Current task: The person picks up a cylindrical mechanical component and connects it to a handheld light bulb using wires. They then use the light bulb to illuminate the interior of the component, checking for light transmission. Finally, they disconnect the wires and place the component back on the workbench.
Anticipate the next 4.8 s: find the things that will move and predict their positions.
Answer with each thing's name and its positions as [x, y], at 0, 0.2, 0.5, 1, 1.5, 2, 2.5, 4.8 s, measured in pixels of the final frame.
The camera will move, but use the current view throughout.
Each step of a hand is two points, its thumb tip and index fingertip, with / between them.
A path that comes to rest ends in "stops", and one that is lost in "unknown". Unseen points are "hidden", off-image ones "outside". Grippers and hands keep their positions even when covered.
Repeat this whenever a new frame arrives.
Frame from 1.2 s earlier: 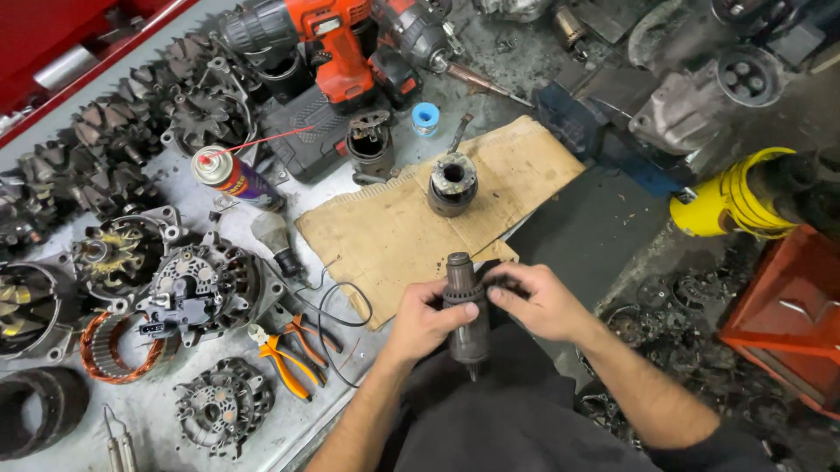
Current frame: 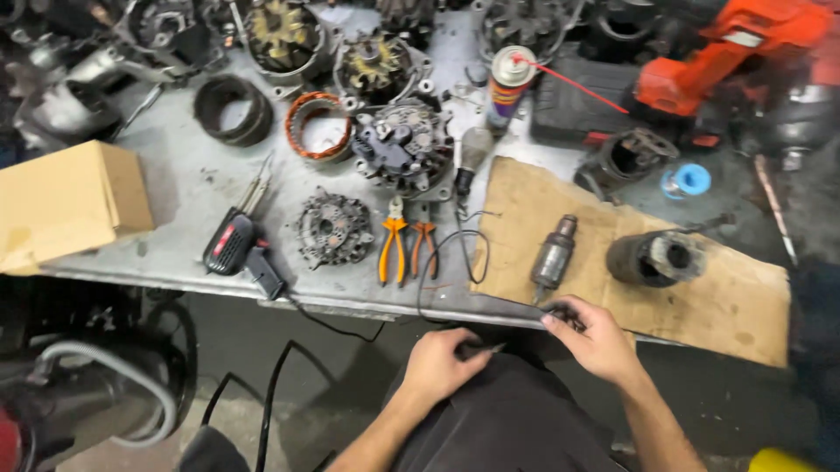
small black ring-shaped part: [564, 315] [533, 308] [537, 327] [561, 354] [555, 354] [546, 354] [550, 355] [566, 376]
small dark-handled screwdriver: [478, 349] [400, 309] hidden hidden hidden hidden hidden hidden
left hand: [484, 354]/[475, 344] [424, 308]/[410, 295] [377, 221]/[370, 220] [378, 212]/[368, 214] [380, 206]/[371, 212] [381, 205]/[378, 212] [386, 211]/[382, 213] unknown
right hand: [549, 324]/[544, 312] [521, 320]/[516, 309] [523, 337]/[518, 325] [545, 359]/[543, 345] [543, 361]/[539, 349] [533, 356]/[529, 345] [535, 361]/[531, 348] [553, 386]/[553, 371]

